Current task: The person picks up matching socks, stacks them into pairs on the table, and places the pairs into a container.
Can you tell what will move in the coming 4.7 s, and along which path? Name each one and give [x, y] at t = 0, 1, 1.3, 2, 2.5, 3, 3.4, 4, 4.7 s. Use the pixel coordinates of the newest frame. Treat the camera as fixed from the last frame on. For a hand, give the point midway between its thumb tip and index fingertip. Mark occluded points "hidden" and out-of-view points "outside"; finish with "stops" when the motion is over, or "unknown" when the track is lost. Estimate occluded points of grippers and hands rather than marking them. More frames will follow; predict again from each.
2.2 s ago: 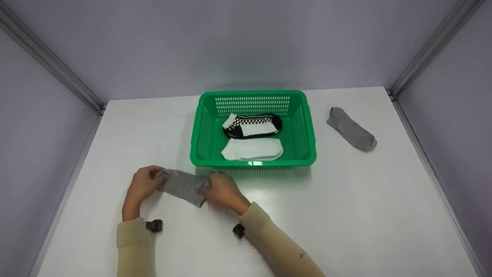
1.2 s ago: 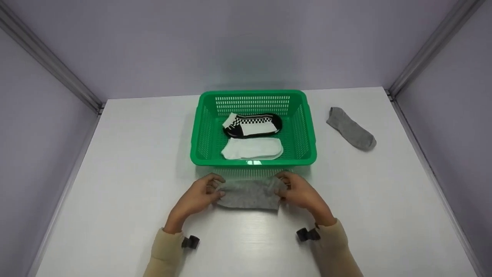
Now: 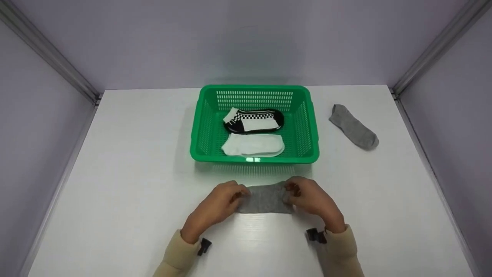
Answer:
gray ankle sock: [265, 199] [265, 194] [264, 195] [265, 195] [265, 186] [266, 186] [267, 188] [264, 195] [269, 200]
left hand: [245, 194] [244, 195] [239, 194] [238, 197] [242, 189] [245, 187] [244, 183] [242, 187] [252, 197]
right hand: [286, 191] [287, 200] [289, 199] [291, 196] [292, 184] [292, 183] [293, 182] [290, 190] [292, 190]

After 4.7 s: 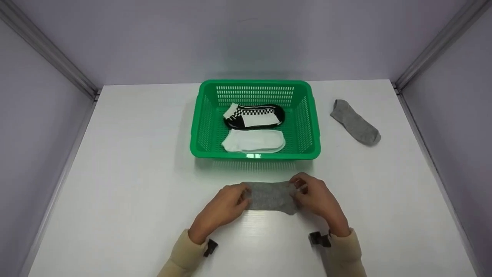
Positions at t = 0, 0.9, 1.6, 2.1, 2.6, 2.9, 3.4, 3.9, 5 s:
gray ankle sock: [270, 196] [271, 187] [268, 190] [263, 187] [269, 193] [270, 193] [266, 195] [265, 192] [257, 198]
left hand: [252, 193] [264, 184] [265, 178] [257, 175] [260, 178] [262, 181] [260, 184] [242, 182] [240, 190]
right hand: [293, 186] [285, 174] [275, 178] [272, 178] [273, 183] [275, 183] [276, 182] [288, 185] [278, 192]

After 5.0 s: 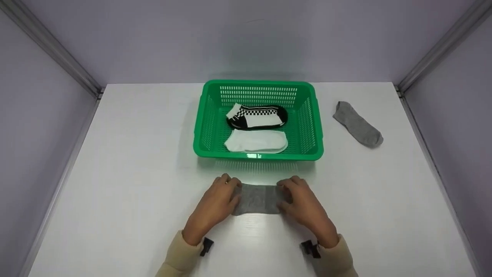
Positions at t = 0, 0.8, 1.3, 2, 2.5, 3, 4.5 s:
gray ankle sock: [357, 125] [357, 125] [357, 125] [356, 124] [354, 128] [341, 158] [269, 192]
left hand: [242, 190] [250, 201] [250, 199] [267, 194] [274, 194] [267, 187] [264, 186]
right hand: [281, 192] [280, 196] [297, 181] [356, 129] [357, 133] [341, 164] [274, 185]

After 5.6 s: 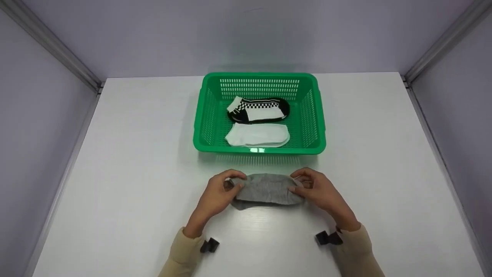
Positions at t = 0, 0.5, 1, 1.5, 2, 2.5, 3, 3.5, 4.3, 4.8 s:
left hand: [246, 179] [243, 185] [243, 182] [242, 178] [239, 180] [241, 180] [247, 187] [245, 189] [244, 188] [253, 186]
right hand: [290, 181] [294, 184] [294, 184] [294, 181] [296, 177] [294, 175] [294, 181] [291, 191] [291, 189] [283, 190]

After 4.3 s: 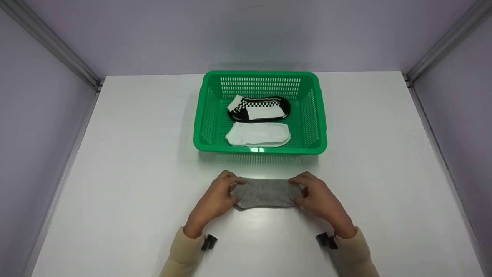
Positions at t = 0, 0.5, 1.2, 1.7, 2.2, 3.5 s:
gray ankle sock: [267, 192] [266, 194] [267, 193] [267, 197] [270, 189] [271, 170]
left hand: [244, 188] [254, 186] [242, 184] [244, 187] [246, 190] [244, 164]
right hand: [292, 188] [284, 190] [294, 187] [293, 198] [292, 184] [300, 163]

